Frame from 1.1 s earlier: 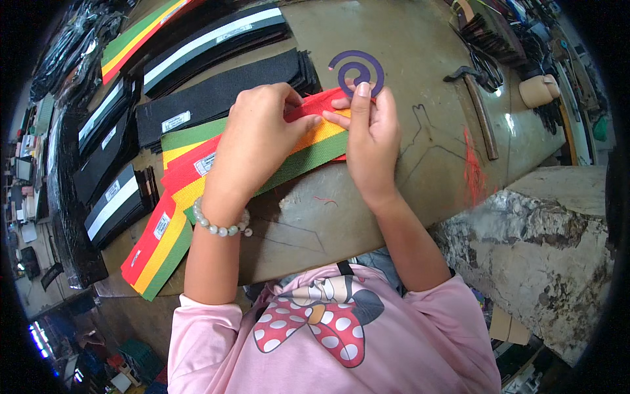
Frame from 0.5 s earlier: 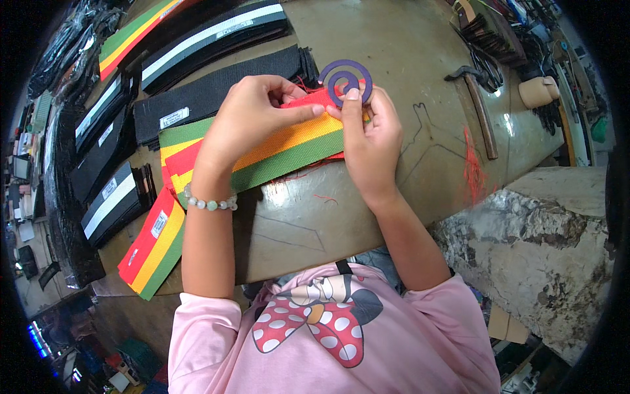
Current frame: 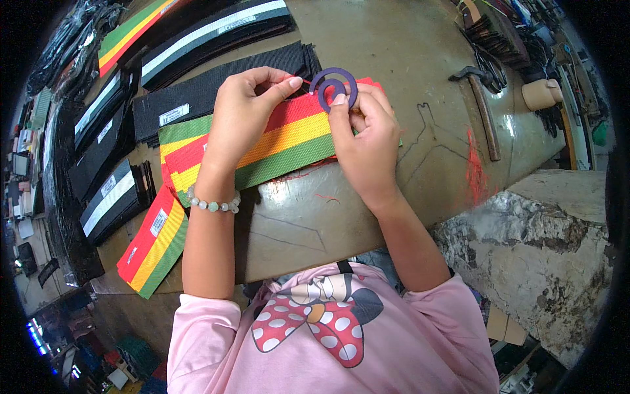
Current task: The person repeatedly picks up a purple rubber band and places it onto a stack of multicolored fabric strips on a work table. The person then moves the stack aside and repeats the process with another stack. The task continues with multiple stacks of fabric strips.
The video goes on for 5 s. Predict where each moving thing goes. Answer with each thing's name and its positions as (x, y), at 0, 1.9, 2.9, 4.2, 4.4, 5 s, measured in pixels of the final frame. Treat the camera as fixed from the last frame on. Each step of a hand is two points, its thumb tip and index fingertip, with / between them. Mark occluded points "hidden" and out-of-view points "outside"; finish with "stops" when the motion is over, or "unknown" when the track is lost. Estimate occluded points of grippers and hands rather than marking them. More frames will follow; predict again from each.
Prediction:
purple spiral coil: (334, 91) (409, 67) (270, 100) (275, 114) (274, 115) (294, 84)
red, yellow and green fabric strip: (276, 141) (269, 140) (258, 151) (262, 149) stops
left hand: (296, 80)/(290, 84) (332, 212)/(340, 199) (238, 126)/(236, 122) (245, 148)/(235, 147) (252, 145)/(242, 144) (292, 201)/(279, 191)
right hand: (335, 99)/(336, 104) (417, 79)/(395, 76) (271, 106)/(274, 118) (280, 118)/(282, 117) (280, 119)/(280, 118) (306, 107)/(299, 111)

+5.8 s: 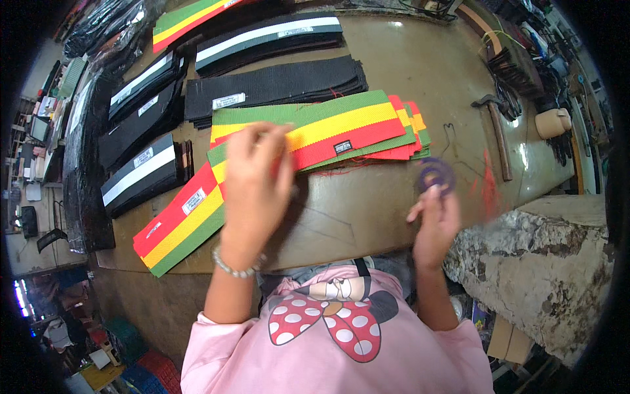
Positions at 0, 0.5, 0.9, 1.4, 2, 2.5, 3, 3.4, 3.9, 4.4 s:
purple spiral coil: (435, 179) (399, 148) (369, 155) (355, 159) (314, 169) (311, 153) (332, 139) (345, 202) (500, 162) (499, 151)
red, yellow and green fabric strip: (305, 135) (300, 140) (298, 140) (297, 140) (294, 142) (296, 139) (293, 141) (298, 134) (319, 82) (310, 135)
left hand: (287, 151)/(289, 125) (341, 172)/(342, 158) (337, 164)/(332, 156) (277, 184)/(267, 179) (280, 176)/(274, 174) (267, 172)/(266, 172) (301, 194)/(300, 187) (262, 181)/(267, 150) (230, 147)/(228, 135) (283, 173)/(289, 160)
right hand: (430, 195)/(424, 188) (399, 165)/(399, 157) (375, 165)/(374, 157) (358, 172)/(362, 168) (319, 183)/(321, 175) (313, 173)/(317, 170) (339, 156)/(337, 151) (354, 207)/(337, 192) (501, 168)/(494, 154) (501, 158)/(496, 146)

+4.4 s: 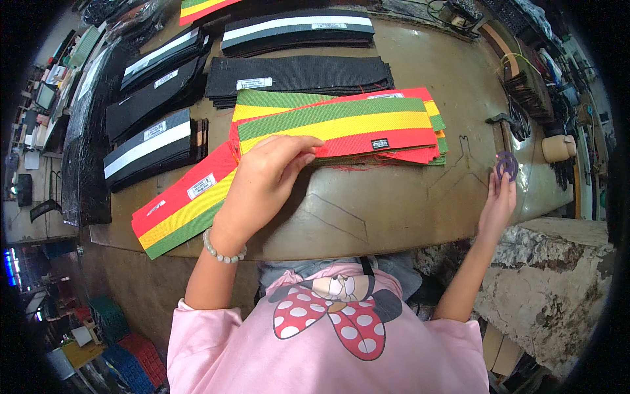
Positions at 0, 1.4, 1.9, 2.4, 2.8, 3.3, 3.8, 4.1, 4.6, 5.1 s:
purple spiral coil: (506, 167) (350, 113) (357, 118) (341, 121) (334, 121) (464, 106) (436, 121) (433, 123) (413, 131) (410, 116)
red, yellow and green fabric strip: (335, 128) (186, 205) stops
red, yellow and green fabric strip: (359, 97) (344, 142) (346, 142) (352, 141) (349, 142) (362, 139) (357, 144) stops
left hand: (305, 163)/(313, 149) (319, 120)/(313, 117) (309, 116)/(304, 115) (300, 117)/(293, 117) (294, 111)/(287, 116) (406, 162)/(404, 134) (395, 124)/(388, 117) (400, 126)/(395, 116) (388, 131)/(382, 128) (377, 186)/(368, 174)
right hand: (507, 174)/(503, 163) (352, 127)/(356, 123) (353, 134)/(358, 131) (340, 136)/(348, 132) (337, 132)/(345, 129) (461, 110)/(451, 108) (436, 129)/(432, 128) (428, 132)/(425, 129) (416, 141)/(418, 139) (410, 128)/(413, 131)

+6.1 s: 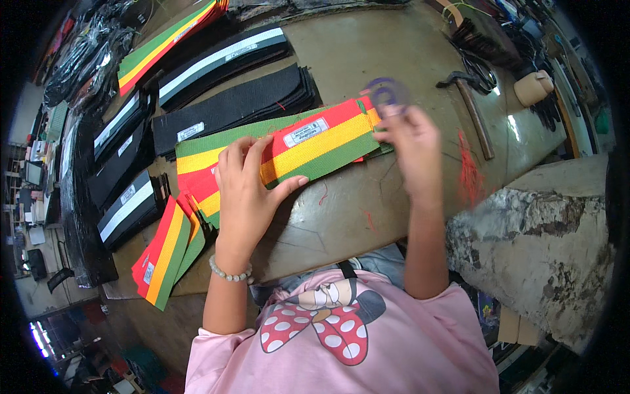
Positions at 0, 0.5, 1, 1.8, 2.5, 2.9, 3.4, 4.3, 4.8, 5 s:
purple spiral coil: (387, 98) (491, 119) (349, 139) (340, 138) (327, 157) (344, 139) (260, 138) (244, 160) (231, 172) (230, 174)
red, yellow and green fabric strip: (281, 164) (268, 156) (268, 157) (263, 152) (257, 151) (253, 149) (251, 149) (254, 151) stops
left hand: (296, 179)/(269, 139) (263, 184)/(268, 175) (320, 192)/(321, 181) (308, 169)/(299, 164) (298, 172)/(291, 167) (321, 195)/(313, 193) (242, 181)/(238, 175) (211, 191)/(207, 198) (215, 189)/(210, 185) (214, 187)/(208, 183)
right hand: (395, 108)/(389, 115) (487, 122)/(490, 128) (353, 149)/(346, 144) (344, 150)/(337, 145) (334, 169)/(334, 162) (345, 150)/(339, 142) (267, 151)/(267, 147) (250, 173)/(258, 170) (239, 184)/(245, 176) (239, 185)/(244, 177)

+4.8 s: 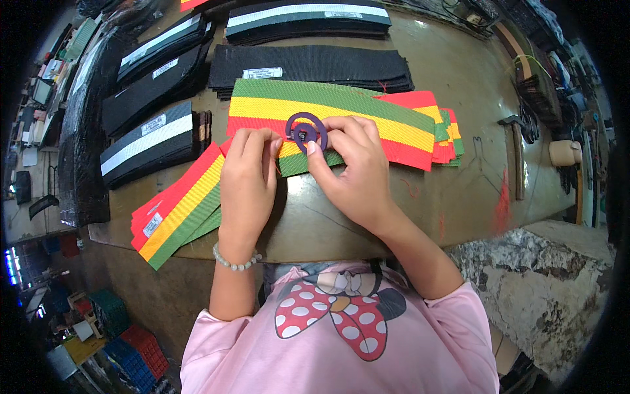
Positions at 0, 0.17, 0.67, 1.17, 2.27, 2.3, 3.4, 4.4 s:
purple spiral coil: (306, 133) (303, 134) (475, 119) (357, 205) (416, 114) (401, 108) (439, 78) (402, 96)
red, yellow and green fabric strip: (330, 120) (330, 119) (335, 118) (340, 117) (181, 203) stops
red, yellow and green fabric strip: (297, 161) (297, 161) (297, 161) (297, 161) (353, 128) (355, 128) (339, 129) (361, 130)
left hand: (274, 145)/(270, 139) (274, 143)/(268, 136) (348, 204)/(371, 181) (302, 145)/(309, 117) (334, 132)/(321, 111) (333, 130)/(320, 112) (392, 204)/(385, 193) (363, 100)/(355, 98)
right hand: (313, 149)/(320, 142) (311, 150)/(317, 143) (476, 140)/(456, 122) (371, 213)/(361, 192) (408, 133)/(401, 120) (396, 125)/(390, 114) (435, 90)/(424, 82) (395, 105)/(393, 102)

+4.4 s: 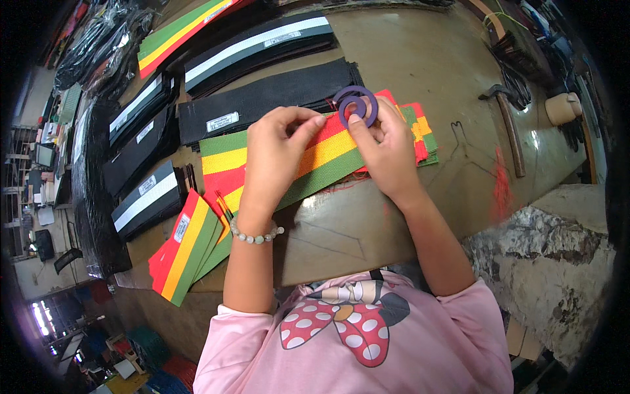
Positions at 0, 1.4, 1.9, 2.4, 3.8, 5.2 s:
purple spiral coil: (355, 106) (366, 106) (365, 105) (354, 107) (342, 112) (523, 92)
red, yellow and green fabric strip: (313, 158) (315, 152) (315, 150) (318, 150) (313, 150) (320, 119)
left hand: (319, 121)/(312, 121) (307, 108)/(302, 108) (330, 107)/(321, 107) (327, 100)/(318, 101) (311, 109)/(303, 108) (268, 174)/(272, 167)
right hand: (349, 118)/(349, 114) (358, 117)/(359, 115) (356, 116)/(362, 118) (351, 118)/(355, 119) (338, 123)/(345, 113) (512, 91)/(513, 96)

